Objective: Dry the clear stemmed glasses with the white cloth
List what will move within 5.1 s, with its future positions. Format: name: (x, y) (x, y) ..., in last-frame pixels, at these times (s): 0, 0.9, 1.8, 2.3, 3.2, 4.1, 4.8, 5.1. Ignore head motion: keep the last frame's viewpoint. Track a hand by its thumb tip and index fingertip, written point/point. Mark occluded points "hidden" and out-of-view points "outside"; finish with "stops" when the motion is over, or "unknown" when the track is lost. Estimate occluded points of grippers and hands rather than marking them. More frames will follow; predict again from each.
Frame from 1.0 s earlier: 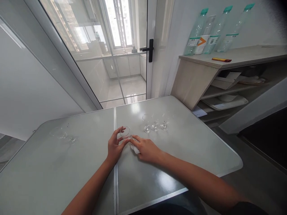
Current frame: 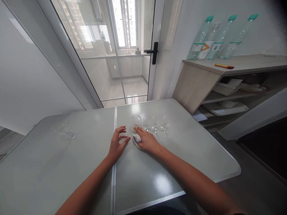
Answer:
white cloth: (137, 139) (139, 144) (133, 154) (134, 148) (133, 144) (138, 146) (136, 144) (135, 145)
clear stemmed glass: (68, 134) (68, 134) (61, 136) (121, 140) (128, 147) (128, 155) (127, 152) (126, 150)
left hand: (129, 137)/(127, 129) (67, 132)/(61, 134) (73, 129)/(59, 132) (125, 143)/(123, 132) (133, 152)/(133, 139) (135, 150)/(136, 157) (134, 151)/(136, 150) (133, 155)/(135, 145)
right hand: (136, 140)/(134, 128) (145, 146)/(139, 140) (132, 155)/(130, 149) (139, 147)/(136, 145) (135, 144)/(132, 131) (140, 144)/(134, 138) (137, 143)/(133, 138) (138, 150)/(132, 147)

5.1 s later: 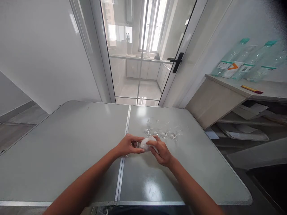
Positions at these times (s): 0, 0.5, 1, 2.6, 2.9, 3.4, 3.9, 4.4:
white cloth: (148, 143) (152, 145) (153, 139) (151, 141) (148, 137) (147, 138) (145, 144) (144, 151)
clear stemmed glass: (140, 145) (140, 151) (143, 142) (148, 149) (141, 140) (143, 144) (141, 142) (140, 141)
left hand: (144, 151)/(146, 143) (145, 145)/(144, 155) (144, 149)/(144, 136) (147, 153)/(148, 139) (138, 135)/(142, 130) (139, 134)/(145, 130) (138, 136)/(145, 130) (139, 143)/(146, 139)
right hand: (150, 148)/(145, 144) (156, 144)/(152, 136) (154, 140)/(153, 132) (154, 137)/(148, 139) (150, 142)/(144, 134) (144, 143)/(145, 132) (140, 146)/(141, 149) (142, 154)/(138, 150)

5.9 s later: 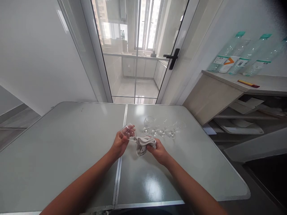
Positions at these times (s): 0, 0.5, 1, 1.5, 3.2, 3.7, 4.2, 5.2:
white cloth: (145, 144) (142, 159) (149, 143) (148, 141) hidden (153, 149) (147, 150) (145, 149)
clear stemmed glass: (130, 132) (133, 134) (133, 131) (134, 133) (142, 143) (153, 136) (143, 131) (139, 124)
left hand: (125, 138)/(133, 127) (131, 130)/(135, 128) (127, 131)/(133, 125) (130, 140)/(131, 127) (144, 154)/(143, 135) (142, 142)/(141, 137) (142, 140)/(140, 136) (135, 140)/(139, 133)
right hand: (147, 147)/(142, 144) (142, 154)/(137, 152) (143, 146)/(144, 142) (150, 137)/(145, 145) (141, 149)/(139, 147) (151, 142)/(148, 139) (142, 146)/(139, 137) (143, 144)/(142, 132)

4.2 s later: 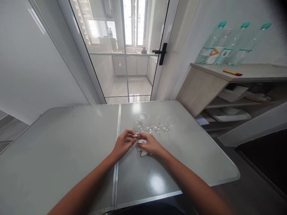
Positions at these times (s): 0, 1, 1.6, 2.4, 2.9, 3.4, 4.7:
white cloth: (142, 148) (140, 147) (140, 161) (141, 162) (140, 162) (141, 143) (142, 142)
clear stemmed glass: (137, 130) (132, 123) (133, 124) (133, 124) (132, 123) (131, 123) (96, 118)
left hand: (136, 139)/(135, 135) (130, 139)/(134, 132) (135, 142)/(134, 148) (139, 146)/(134, 153) (136, 140)/(138, 132) (136, 137)/(134, 127) (100, 124)/(104, 120)
right hand: (138, 145)/(134, 136) (138, 143)/(137, 131) (135, 163)/(133, 164) (135, 165)/(134, 165) (134, 163)/(134, 163) (141, 140)/(141, 139) (143, 139)/(141, 133)

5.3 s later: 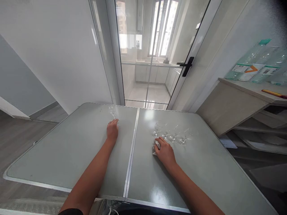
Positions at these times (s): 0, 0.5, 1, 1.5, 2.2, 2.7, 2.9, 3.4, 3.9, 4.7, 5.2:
white cloth: (156, 147) (156, 147) (157, 149) (162, 149) (161, 146) (153, 151) (142, 147) (114, 142) (155, 152) (183, 150) (139, 150)
clear stemmed glass: (157, 129) (157, 129) (157, 129) (157, 129) (158, 128) (104, 121) (99, 122) (95, 121) (97, 123) stops
clear stemmed glass: (165, 133) (165, 133) (165, 133) (165, 133) (166, 133) (153, 135) (142, 131) (111, 126) stops
clear stemmed glass: (174, 134) (174, 134) (174, 134) (174, 134) (174, 134) (174, 134) (174, 134) (174, 134) (174, 134) (177, 131) (112, 134)
clear stemmed glass: (185, 137) (185, 137) (185, 137) (185, 137) (185, 137) (185, 137) (185, 137) (185, 137) (185, 137) (187, 138) (143, 136)
left hand: (114, 127)/(119, 119) (116, 127)/(121, 121) (120, 125)/(112, 121) (123, 127)/(115, 122) (159, 133)/(158, 130) (109, 124)/(107, 122) (104, 124)/(101, 122) (101, 123)/(98, 120) (100, 138)/(102, 133) (181, 138)/(178, 128) (118, 134)/(112, 127)
right hand: (158, 145)/(155, 140) (158, 145)/(155, 140) (160, 146)/(154, 142) (166, 145)/(163, 144) (165, 144)/(160, 137) (156, 148)/(148, 140) (145, 145)/(137, 138) (115, 139)/(112, 137) (158, 148)/(153, 147) (182, 139)/(182, 139) (138, 140)/(137, 142)

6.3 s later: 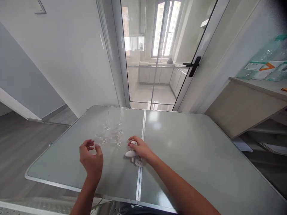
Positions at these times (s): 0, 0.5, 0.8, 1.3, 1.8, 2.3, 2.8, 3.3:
white cloth: (134, 155) (154, 146) (158, 145) (158, 143) (161, 152) (164, 140) (167, 133) (170, 130)
clear stemmed glass: (118, 141) (118, 141) (118, 141) (118, 141) (118, 141) (118, 141) (118, 141) (141, 135)
left hand: (97, 144)/(91, 139) (154, 136)/(152, 136) (156, 133)/(154, 136) (156, 132)/(154, 135) (154, 132)/(153, 128) (145, 139)/(141, 137) (122, 140)/(110, 139) (147, 137)/(143, 129)
right hand: (131, 144)/(128, 140) (158, 134)/(155, 135) (163, 134)/(162, 135) (164, 142)/(164, 144) (163, 142)/(159, 138) (172, 131)/(169, 132) (180, 132)/(178, 130) (180, 130)/(173, 129)

